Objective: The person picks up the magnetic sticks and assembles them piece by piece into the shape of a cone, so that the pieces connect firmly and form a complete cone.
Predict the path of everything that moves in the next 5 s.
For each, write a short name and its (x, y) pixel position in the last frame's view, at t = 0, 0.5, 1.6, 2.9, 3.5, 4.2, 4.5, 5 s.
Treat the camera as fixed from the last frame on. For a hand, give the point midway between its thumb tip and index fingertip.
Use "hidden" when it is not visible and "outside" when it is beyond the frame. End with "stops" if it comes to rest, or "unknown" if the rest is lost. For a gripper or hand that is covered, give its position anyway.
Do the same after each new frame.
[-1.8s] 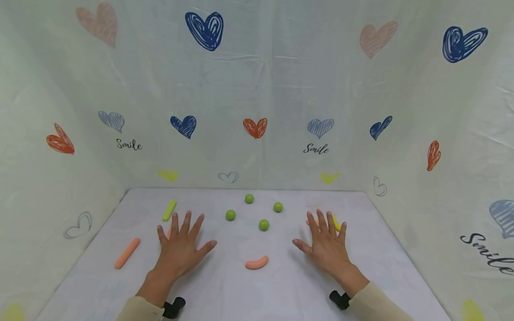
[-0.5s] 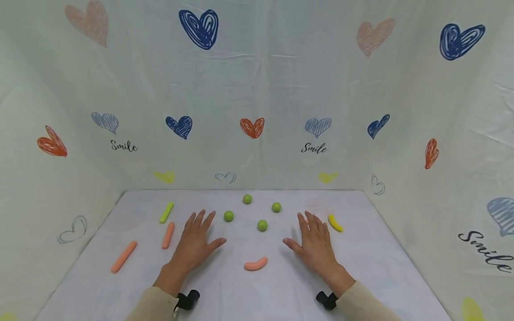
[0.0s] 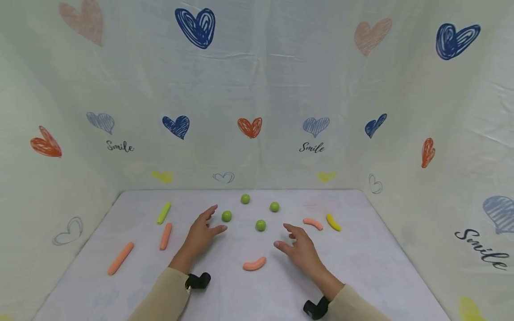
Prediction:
curved pink magnetic stick: (255, 266) (255, 266) (247, 263) (283, 252) (271, 250) (266, 254) (259, 266) (248, 269)
green magnetic ball: (226, 216) (226, 216) (226, 221) (248, 246) (254, 250) stops
left hand: (217, 218) (224, 214) (223, 223) (246, 250) (253, 253) (255, 252) (252, 252) (247, 259)
right hand: (276, 236) (258, 258) (238, 269) (281, 257) (269, 255) (265, 259) (259, 268) (254, 272)

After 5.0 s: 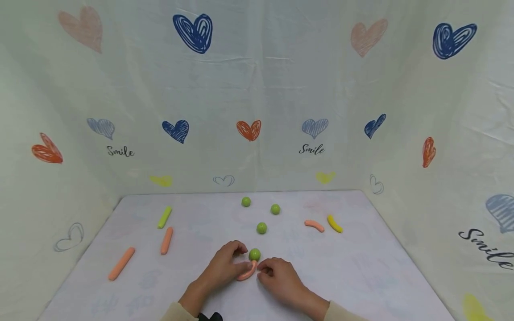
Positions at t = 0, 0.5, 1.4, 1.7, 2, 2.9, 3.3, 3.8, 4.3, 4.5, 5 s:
curved pink magnetic stick: (249, 273) (247, 268) (238, 265) (238, 265) (237, 264) (237, 264) (237, 264) (238, 265) (248, 269) (252, 271) (254, 272)
green magnetic ball: (255, 255) (256, 255) (252, 258) (252, 259) (252, 259) (252, 259) (252, 258) (252, 259) (263, 266) (267, 268) (269, 270)
curved pink magnetic stick: (315, 225) (315, 225) (315, 225) (315, 225) (313, 224) (306, 229) (307, 229) (306, 231) (286, 240) (280, 246) (276, 253)
left hand: (248, 263) (247, 273) (239, 271) (239, 270) (239, 270) (239, 270) (239, 269) (239, 270) (251, 276) (255, 279) (257, 280)
right hand: (255, 276) (268, 267) (301, 227) (307, 220) (308, 223) (302, 234) (302, 231) (303, 228) (284, 237) (277, 243) (272, 249)

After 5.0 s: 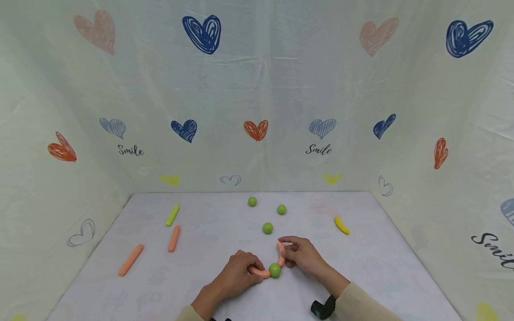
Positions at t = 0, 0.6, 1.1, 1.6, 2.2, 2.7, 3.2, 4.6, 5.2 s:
curved pink magnetic stick: (259, 272) (262, 276) (268, 278) (269, 281) (272, 282) (280, 282) stops
green magnetic ball: (275, 270) (276, 270) (279, 267) (278, 266) (280, 264) (285, 263) stops
curved pink magnetic stick: (282, 253) (279, 253) (276, 250) (272, 250) (272, 249) (279, 249) stops
green magnetic ball: (267, 228) (267, 228) (267, 228) (267, 228) (267, 228) (267, 228) (267, 228) (260, 230) (261, 239)
left hand: (262, 280) (264, 284) (271, 286) (269, 287) (264, 275) (256, 246) (264, 226) (259, 232) (260, 242)
right hand: (278, 249) (276, 251) (278, 251) (273, 265) (275, 266) (280, 266) stops

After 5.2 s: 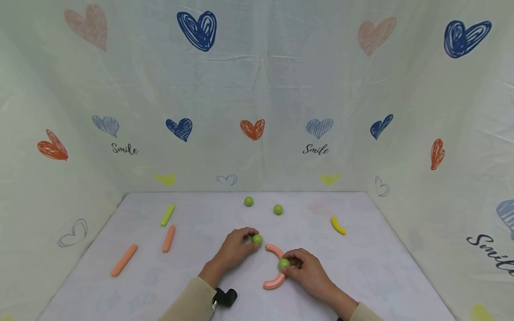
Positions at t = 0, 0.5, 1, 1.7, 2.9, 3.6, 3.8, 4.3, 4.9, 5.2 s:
curved pink magnetic stick: (275, 284) (275, 284) (275, 284) (269, 282) (255, 276) (237, 260) (237, 257) (236, 249) (236, 239) (235, 238)
green magnetic ball: (284, 265) (283, 264) (284, 264) (279, 265) (270, 270) (246, 267) (245, 265) hidden hidden hidden
curved pink magnetic stick: (275, 250) (275, 250) (275, 250) (274, 249) (273, 252) (264, 261) (262, 262) (264, 261) (253, 262) (252, 262)
green magnetic ball: (257, 240) (259, 244) (261, 245) (260, 243) (264, 241) (267, 247) (268, 247) (268, 247) (265, 254) (263, 254)
left hand: (256, 243) (259, 247) (260, 249) (259, 247) (253, 282) (234, 262) (241, 260) (261, 267) (250, 266) (250, 266)
right hand: (279, 267) (279, 266) (279, 266) (276, 267) (269, 272) (250, 280) (250, 280) (276, 268) (293, 256) (297, 254)

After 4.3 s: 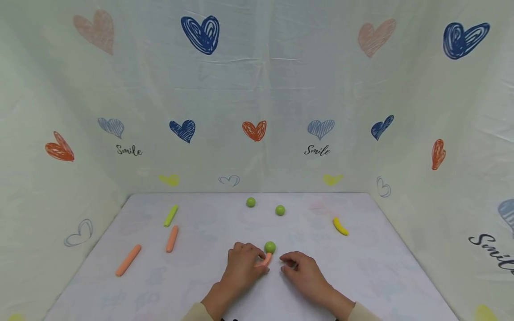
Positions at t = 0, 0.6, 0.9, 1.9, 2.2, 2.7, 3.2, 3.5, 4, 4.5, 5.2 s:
curved pink magnetic stick: (238, 249) (238, 239) stops
curved pink magnetic stick: (266, 261) (255, 262) stops
curved yellow magnetic stick: (340, 226) (340, 226) (340, 226) (339, 223) (338, 224) (332, 229) (330, 230) (330, 227) (329, 226) (328, 225) (307, 228)
left hand: (263, 267) (253, 266) stops
right hand: (278, 268) (295, 257) (299, 254) (336, 225) (337, 227) (333, 231) (333, 226) (328, 227) (325, 227) (326, 224) (306, 226)

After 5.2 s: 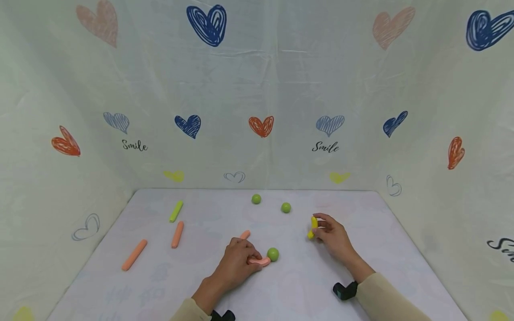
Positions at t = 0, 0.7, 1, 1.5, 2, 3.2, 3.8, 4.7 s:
curved pink magnetic stick: (244, 236) (246, 238) (247, 238) (248, 239) (248, 240) (252, 243) (254, 244) (254, 253)
curved pink magnetic stick: (259, 262) (262, 264) (263, 264) (264, 265) (265, 266) (271, 270) (274, 272) (276, 276)
green magnetic ball: (273, 254) (275, 256) (276, 257) (277, 258) (279, 258) (283, 260) (285, 260) (288, 262)
curved yellow magnetic stick: (314, 227) (289, 237) (284, 239) (281, 241) (280, 241) (281, 243) stops
left hand: (260, 266) (262, 268) (263, 269) (265, 270) (266, 271) (267, 274) (265, 274) (249, 222)
right hand: (313, 225) (287, 235) (280, 237) (277, 239) (278, 241) (283, 245) (281, 262) (283, 265)

